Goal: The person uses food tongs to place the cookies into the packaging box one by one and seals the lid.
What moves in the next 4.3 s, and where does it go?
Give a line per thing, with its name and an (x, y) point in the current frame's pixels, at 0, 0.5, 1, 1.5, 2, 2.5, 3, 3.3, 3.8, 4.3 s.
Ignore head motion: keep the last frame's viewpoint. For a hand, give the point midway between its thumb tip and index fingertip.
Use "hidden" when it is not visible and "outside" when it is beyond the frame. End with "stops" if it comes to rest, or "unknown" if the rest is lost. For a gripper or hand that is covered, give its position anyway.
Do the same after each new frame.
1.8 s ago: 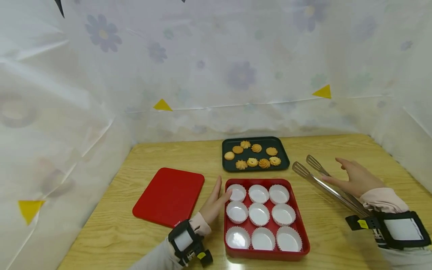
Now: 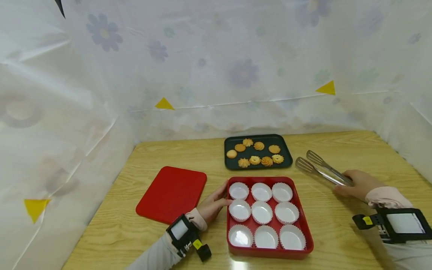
metal food tongs: (331, 175) (311, 153) (283, 148) (277, 146) (276, 147) (276, 147) (274, 149) (273, 154) (270, 176) (267, 187)
golden swirl cookie: (259, 146) (259, 146) (259, 146) (259, 146) (258, 144) (258, 143) (257, 146) (254, 149) (242, 172) (239, 186)
right hand: (341, 183) (321, 161) (295, 152) (286, 150) (285, 152) (286, 152) (286, 156) (286, 162) (283, 183) (279, 194)

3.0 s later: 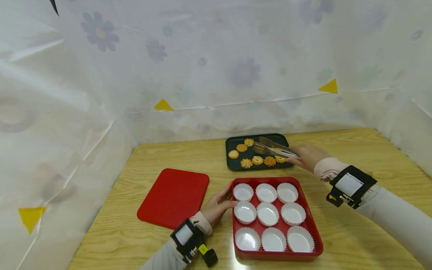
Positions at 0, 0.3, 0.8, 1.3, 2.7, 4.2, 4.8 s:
metal food tongs: (279, 151) (279, 156) (278, 180) (274, 191) (273, 190) (279, 159) (276, 158)
golden swirl cookie: (260, 146) (258, 150) (247, 175) (244, 188) (244, 196) stops
right hand: (290, 156) (291, 163) (290, 186) (285, 196) (282, 195) (287, 164) (286, 164)

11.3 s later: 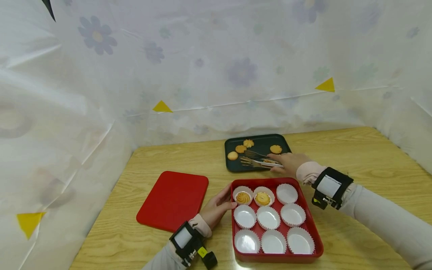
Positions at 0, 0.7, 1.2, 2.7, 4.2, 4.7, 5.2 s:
metal food tongs: (264, 160) (266, 161) (266, 162) (303, 176) (311, 194) (307, 194) (307, 192)
flower-shaped golden cookie: (246, 160) (248, 161) (247, 161) (273, 171) (285, 191) (281, 192) (283, 198)
right hand: (272, 165) (274, 167) (274, 167) (313, 183) (324, 201) (318, 201) (318, 198)

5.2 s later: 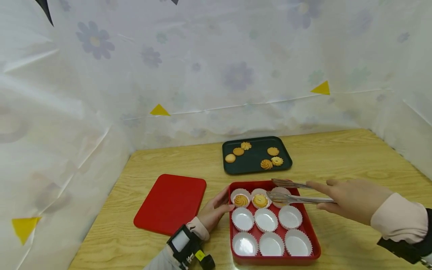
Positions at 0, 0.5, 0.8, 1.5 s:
metal food tongs: (304, 194) (279, 177) (272, 170) hidden
right hand: (315, 199) (288, 181) (278, 174) unknown

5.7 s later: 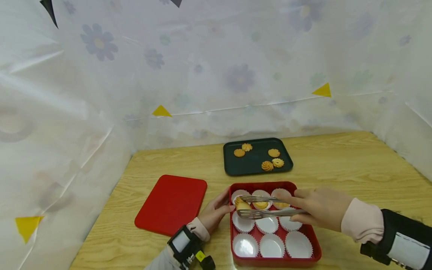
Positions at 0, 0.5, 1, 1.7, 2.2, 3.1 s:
metal food tongs: (274, 207) (272, 213) (269, 214) (271, 209) (282, 170) hidden
smooth round cookie: (244, 208) (242, 216) (241, 218) (243, 222) stops
right hand: (284, 210) (282, 218) (277, 219) (280, 212) (289, 175) unknown

